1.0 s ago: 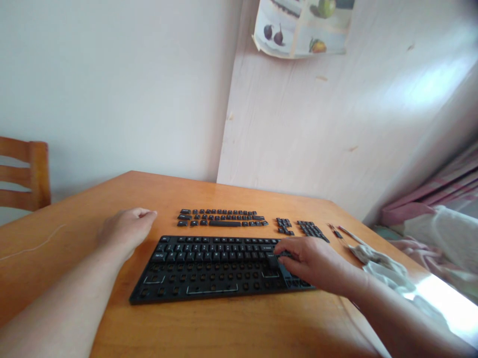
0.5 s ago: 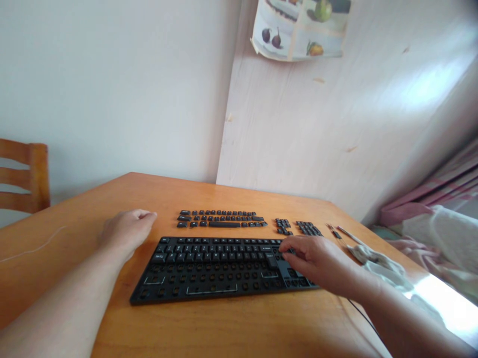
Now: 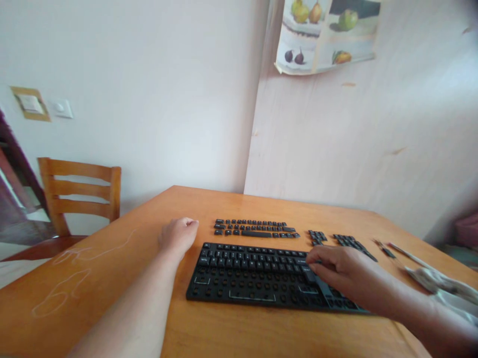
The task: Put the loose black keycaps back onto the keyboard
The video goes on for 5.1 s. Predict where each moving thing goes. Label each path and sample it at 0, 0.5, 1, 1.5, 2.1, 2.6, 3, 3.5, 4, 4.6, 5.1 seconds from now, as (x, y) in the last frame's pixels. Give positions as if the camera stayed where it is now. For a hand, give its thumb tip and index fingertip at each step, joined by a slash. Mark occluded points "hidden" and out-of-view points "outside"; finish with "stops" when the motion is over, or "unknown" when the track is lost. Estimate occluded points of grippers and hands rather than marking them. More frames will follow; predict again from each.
wide black keycap: (220, 221) (220, 221) (220, 221) (219, 222) (219, 219) (216, 249) (211, 264) (212, 265) (211, 267) (209, 269) (208, 270)
right hand: (316, 267)/(313, 273) (260, 230)/(260, 235) (227, 221)/(226, 222) (223, 224)/(223, 223) (223, 222)/(224, 223) (215, 255)/(217, 252) (211, 270)/(213, 268) (210, 271)/(212, 270) (209, 271)/(213, 271) (209, 272)/(213, 275) (211, 266)/(213, 274)

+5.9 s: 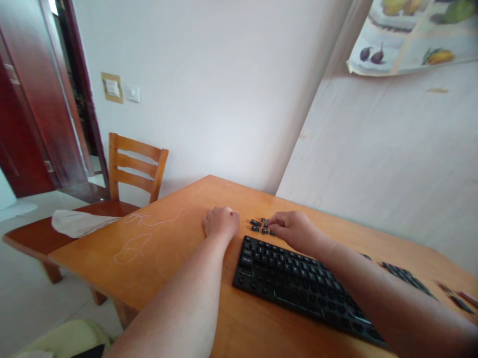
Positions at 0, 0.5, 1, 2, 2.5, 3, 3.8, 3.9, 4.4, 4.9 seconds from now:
small square black keycap: (264, 220) (264, 220) (264, 218) (264, 219) (264, 219) (263, 218) (265, 259) (263, 262) (259, 262) (258, 264)
right hand: (274, 229)/(267, 230) (268, 221)/(265, 218) (265, 220)/(265, 220) (268, 218)/(266, 220) (266, 222)/(265, 220) (265, 221)/(265, 221) (269, 265)/(267, 263) (268, 268)/(266, 266) (265, 268)/(263, 268) (264, 269)/(264, 269)

